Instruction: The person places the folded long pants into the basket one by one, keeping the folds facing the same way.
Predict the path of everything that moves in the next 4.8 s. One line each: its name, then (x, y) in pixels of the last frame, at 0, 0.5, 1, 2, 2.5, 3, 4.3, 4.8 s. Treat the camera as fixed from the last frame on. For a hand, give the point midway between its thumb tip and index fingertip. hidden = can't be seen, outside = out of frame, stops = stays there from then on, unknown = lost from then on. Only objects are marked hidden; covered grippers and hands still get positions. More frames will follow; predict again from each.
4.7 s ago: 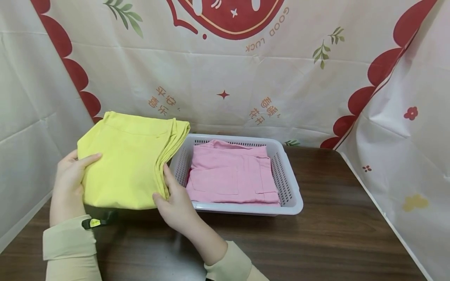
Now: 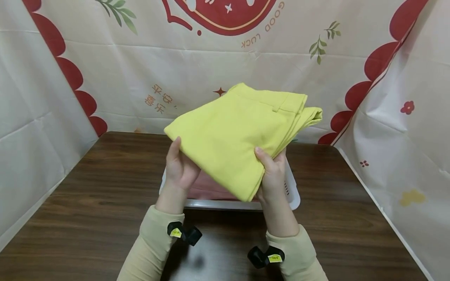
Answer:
folded yellow pants: (236, 138) (228, 141) (216, 145) (217, 158) (220, 163) (230, 145) (231, 161) (230, 163)
left hand: (194, 131) (198, 143) (190, 143) (187, 147) (187, 136) (191, 137) (204, 158) (201, 155)
right hand: (271, 139) (265, 140) (279, 132) (282, 145) (266, 154) (278, 143) (272, 156) (276, 159)

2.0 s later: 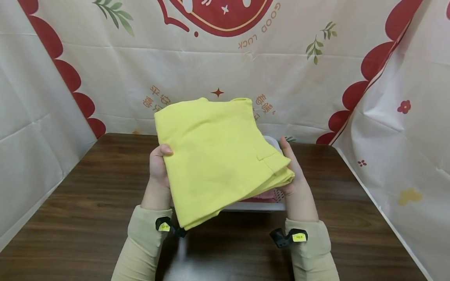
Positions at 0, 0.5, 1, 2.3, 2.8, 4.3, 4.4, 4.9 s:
folded yellow pants: (214, 158) (218, 163) (227, 146) (229, 161) (228, 163) stops
left hand: (183, 148) (184, 136) (188, 137) (202, 158) (199, 155) (205, 157) (206, 157) (211, 146)
right hand: (279, 145) (263, 154) (275, 143) (270, 156) (273, 159) (273, 155) (272, 153) (266, 150)

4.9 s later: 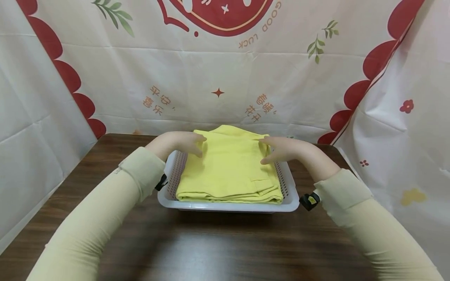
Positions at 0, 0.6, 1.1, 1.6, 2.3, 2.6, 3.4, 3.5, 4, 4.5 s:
left hand: (212, 147) (216, 146) (218, 148) (223, 138) (223, 144) (218, 154) (216, 179) stops
right hand: (267, 150) (262, 150) (260, 150) (262, 150) (262, 152) (265, 156) (266, 180) stops

